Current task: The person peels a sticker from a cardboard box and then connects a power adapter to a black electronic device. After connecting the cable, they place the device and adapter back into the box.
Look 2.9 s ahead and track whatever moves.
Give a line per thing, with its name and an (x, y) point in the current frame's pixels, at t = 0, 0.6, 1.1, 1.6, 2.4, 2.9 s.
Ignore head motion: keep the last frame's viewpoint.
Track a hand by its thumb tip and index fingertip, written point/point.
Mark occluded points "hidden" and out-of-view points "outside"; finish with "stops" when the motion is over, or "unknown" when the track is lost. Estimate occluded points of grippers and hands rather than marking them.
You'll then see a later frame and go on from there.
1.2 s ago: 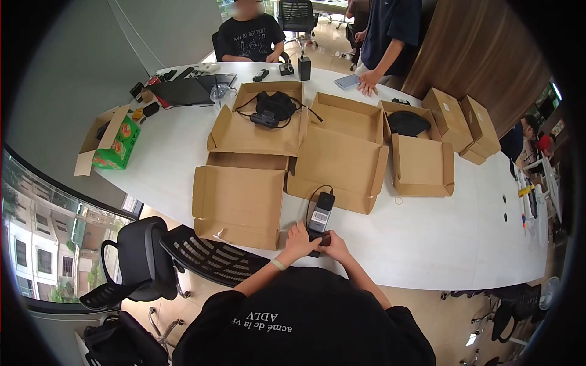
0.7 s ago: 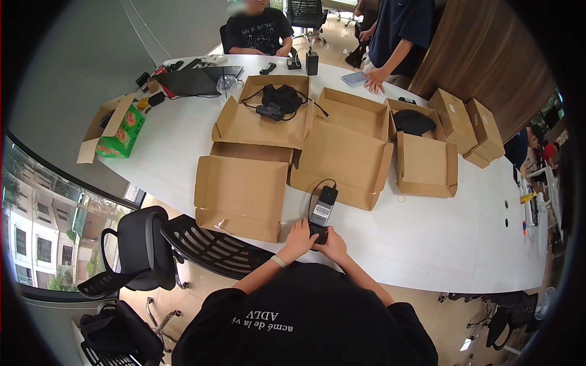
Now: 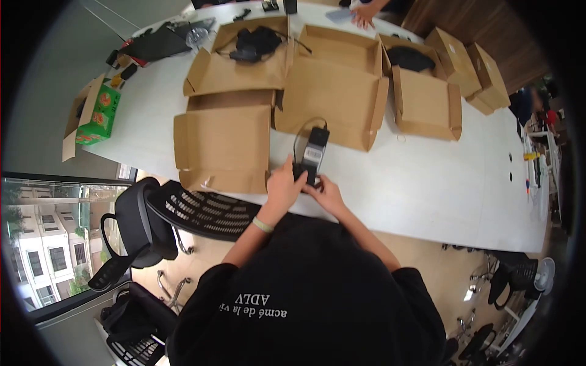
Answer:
black electronic device with cabled power adapter: (311, 158) (316, 148) (316, 148) (337, 103) (343, 42) (342, 45)
left hand: (305, 175)/(288, 156) (320, 150)/(303, 135) (311, 156)/(309, 152) (336, 119)/(325, 108) (341, 43)/(340, 49) (331, 44)/(312, 51)
right hand: (302, 188)/(314, 178) (316, 161)/(327, 159) (318, 161)/(317, 160) (340, 123)/(338, 118) (345, 45)/(345, 53) (359, 54)/(355, 61)

